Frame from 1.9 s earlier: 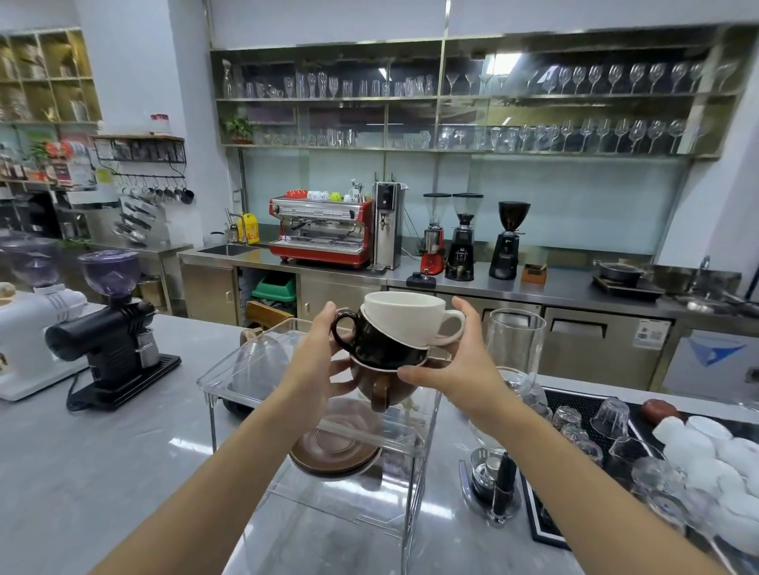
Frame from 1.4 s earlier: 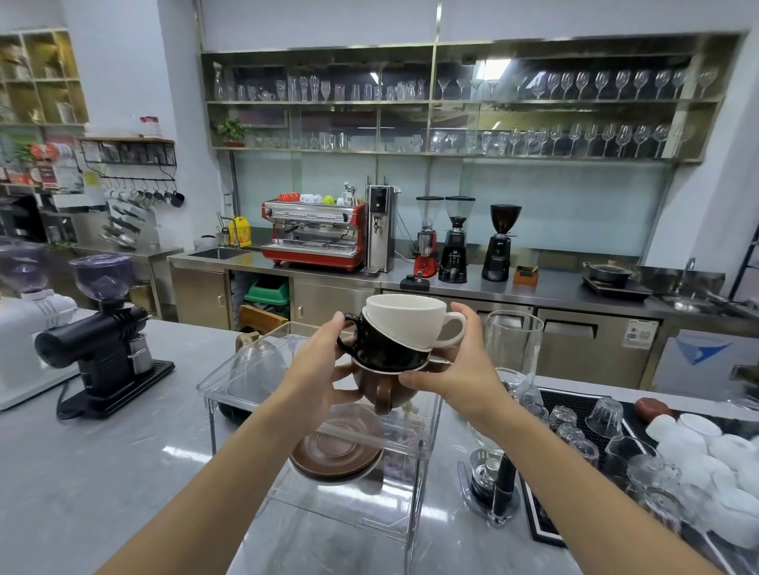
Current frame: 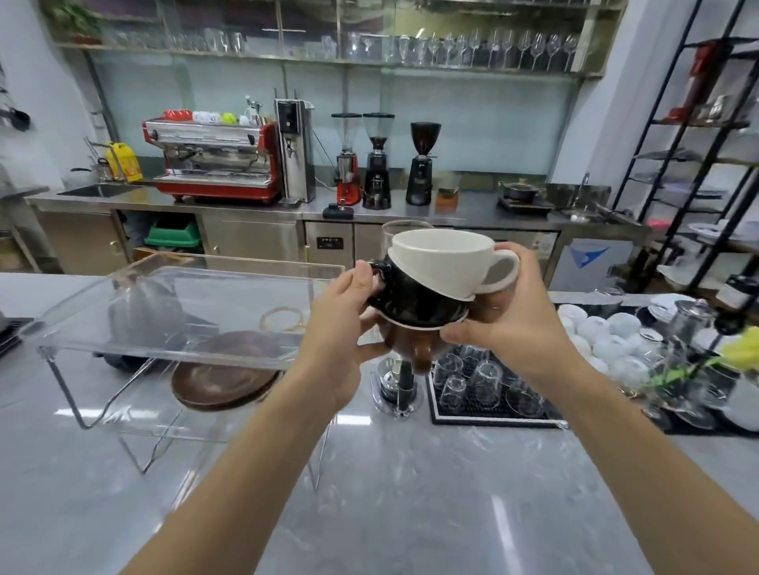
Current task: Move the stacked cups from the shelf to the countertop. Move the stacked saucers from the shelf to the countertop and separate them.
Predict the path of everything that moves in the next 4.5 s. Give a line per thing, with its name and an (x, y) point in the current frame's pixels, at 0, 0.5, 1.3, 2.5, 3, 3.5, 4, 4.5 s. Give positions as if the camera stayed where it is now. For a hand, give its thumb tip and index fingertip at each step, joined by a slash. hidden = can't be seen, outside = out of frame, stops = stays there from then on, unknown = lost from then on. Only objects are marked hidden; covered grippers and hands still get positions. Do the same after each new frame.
white cup: (441, 261) (436, 364) (417, 403) stops
black cup: (415, 302) (419, 401) (402, 438) (398, 444) (395, 439) stops
brown cup: (417, 339) (419, 429) (402, 466) (398, 470) (397, 464) stops
left hand: (364, 263)/(391, 273) (375, 375)/(396, 374) (364, 418)/(377, 407) (364, 419)/(378, 409) (358, 428)/(367, 418) (344, 473)/(350, 468) (228, 518)/(243, 501) (92, 486)/(160, 457)
right hand: (444, 343)/(478, 257) (437, 435)/(463, 356) (421, 468)/(440, 399) (412, 472)/(442, 397) (423, 467)/(454, 398) (427, 508)/(434, 481) (321, 522)/(318, 502) (253, 448)/(233, 434)

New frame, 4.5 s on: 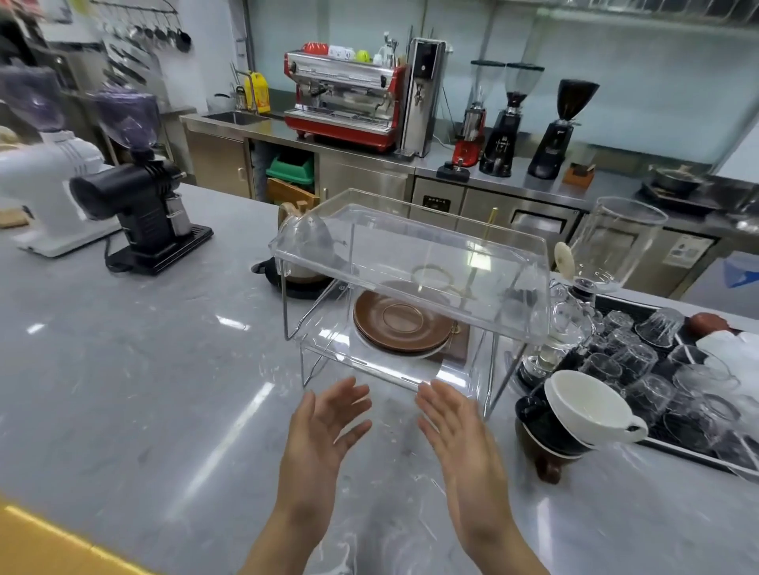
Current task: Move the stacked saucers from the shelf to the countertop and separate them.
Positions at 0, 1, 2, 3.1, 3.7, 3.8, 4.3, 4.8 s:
brown saucer: (404, 318) (400, 315) (399, 314) (373, 409) (400, 492) (414, 501) (528, 544) (663, 563)
left hand: (308, 391)/(355, 382) (333, 279)/(362, 278) (346, 266)/(390, 274) (300, 361)/(339, 356) (328, 435)/(367, 425) (345, 443)/(386, 436) (469, 473)/(502, 469) (610, 489)/(668, 498)
right hand: (466, 405)/(429, 382) (456, 305)/(460, 297) (448, 302)/(453, 292) (423, 393)/(432, 369) (449, 483)/(464, 451) (462, 495)/(477, 464) (580, 548)/(591, 521) (720, 573)/(720, 544)

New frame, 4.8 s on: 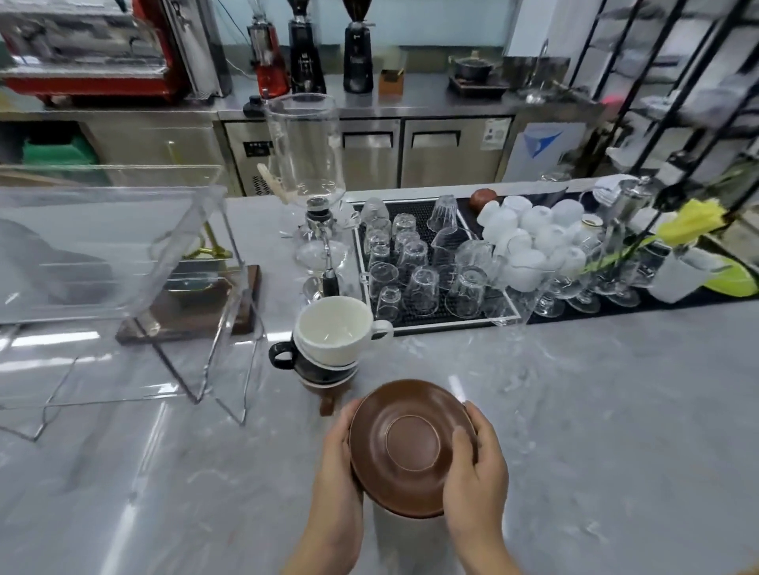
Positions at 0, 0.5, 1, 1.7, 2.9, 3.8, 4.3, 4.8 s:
brown saucer: (413, 446) (449, 403) (443, 373) (442, 367) stops
black saucer: hidden (465, 448) (458, 407) (457, 400) (445, 386) stops
white saucer: hidden (453, 465) (446, 429) (445, 422) (445, 413) stops
left hand: (350, 407)/(388, 395) (400, 374)/(424, 357) (399, 358)/(413, 338) (399, 370)/(403, 338) (378, 432)/(386, 414) (334, 383)/(336, 390) (410, 381)/(401, 405) (412, 381)/(401, 407)
right hand: (461, 427)/(464, 401) (489, 388)/(487, 367) (480, 356)/(476, 337) (483, 353)/(475, 333) (497, 383)/(493, 368) (445, 360)/(446, 356) (477, 354)/(492, 370) (482, 357)/(504, 384)

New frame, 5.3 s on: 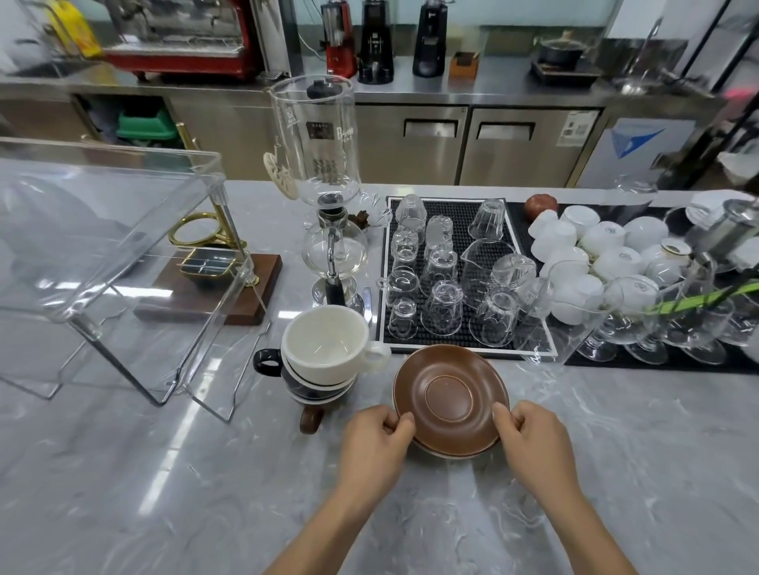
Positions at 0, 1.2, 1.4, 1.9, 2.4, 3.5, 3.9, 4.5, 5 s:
brown saucer: (451, 400) (403, 495) (362, 511) (297, 540) (287, 542) (282, 545) (275, 536) stops
left hand: (408, 413)/(392, 441) (339, 512)/(306, 554) (295, 532)/(257, 574) (229, 565)/outside (220, 569)/outside (217, 558)/outside (278, 507)/(226, 544) (381, 437)/(368, 473) (397, 403)/(384, 436)
right hand: (498, 405)/(518, 442) (458, 520)/outside (412, 536)/outside (344, 565)/outside (331, 564)/outside (326, 563)/outside (384, 528)/outside (510, 440)/(512, 489) (511, 399)/(515, 433)

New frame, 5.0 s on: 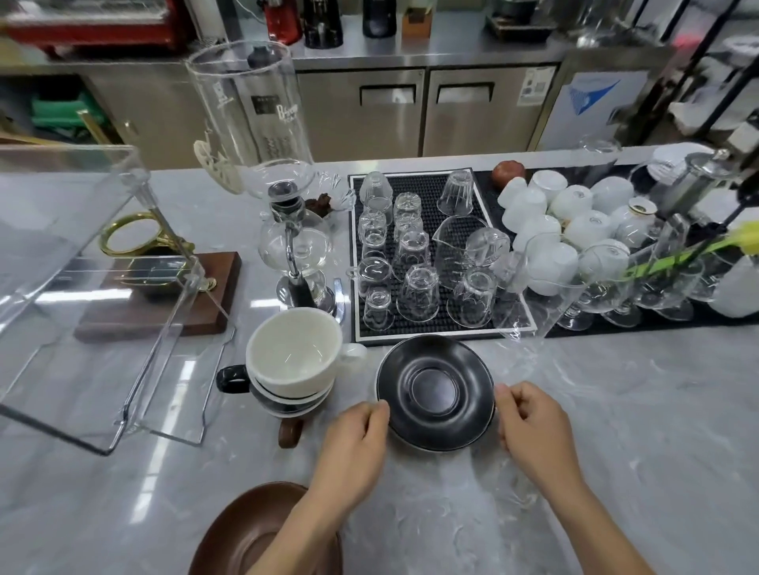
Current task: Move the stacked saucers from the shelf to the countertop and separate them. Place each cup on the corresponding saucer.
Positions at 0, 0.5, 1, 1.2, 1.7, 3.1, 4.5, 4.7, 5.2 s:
black saucer: (434, 391) (434, 391) (442, 396) (448, 434) (458, 525) (459, 568) (450, 543) stops
left hand: (381, 401)/(371, 438) (389, 402)/(370, 436) (396, 410)/(375, 438) (396, 449)/(372, 487) (397, 544)/outside outside (310, 397)/(272, 315) (307, 394)/(278, 318) (308, 394)/(272, 317)
right hand: (496, 382)/(503, 415) (483, 387)/(500, 420) (494, 396)/(512, 428) (503, 439)/(524, 477) (519, 539)/outside (526, 558)/outside (352, 359)/(354, 338) (347, 356)/(342, 356) (350, 354)/(340, 358)

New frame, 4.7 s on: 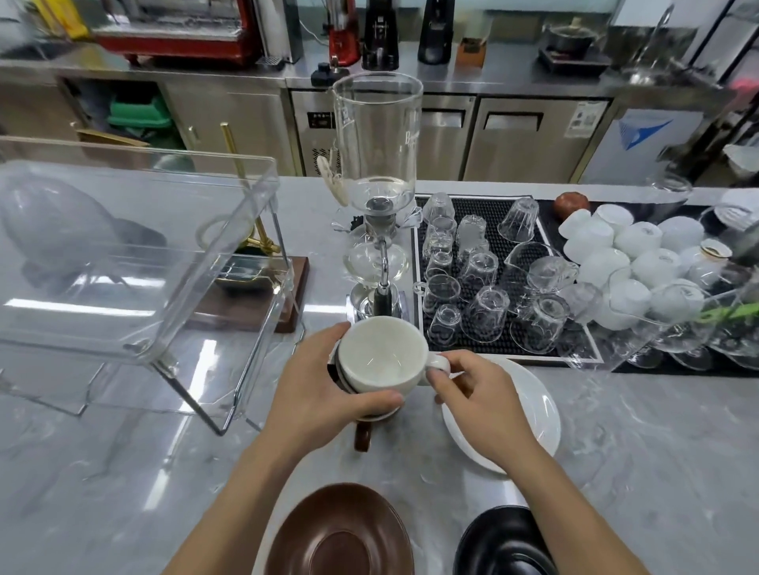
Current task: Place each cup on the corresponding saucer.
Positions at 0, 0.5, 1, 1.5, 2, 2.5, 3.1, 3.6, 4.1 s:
white cup: (383, 354) (383, 353) (423, 359) (513, 367) (528, 377) (514, 392) stops
left hand: (403, 401)/(376, 324) (402, 401)/(364, 323) (453, 429)/(410, 328) (547, 437)/(497, 336) (562, 442)/(545, 357) (544, 451)/(526, 372) (550, 445)/(525, 373) (544, 444)/(511, 373) (527, 454)/(473, 376)
right hand: (429, 368)/(426, 367) (432, 367)/(426, 370) (479, 374)/(477, 379) (567, 387)/(561, 391) (579, 392)/(570, 389) (557, 407)/(554, 402) (555, 412)/(556, 408) (554, 411)/(553, 408) (569, 411)/(571, 396)

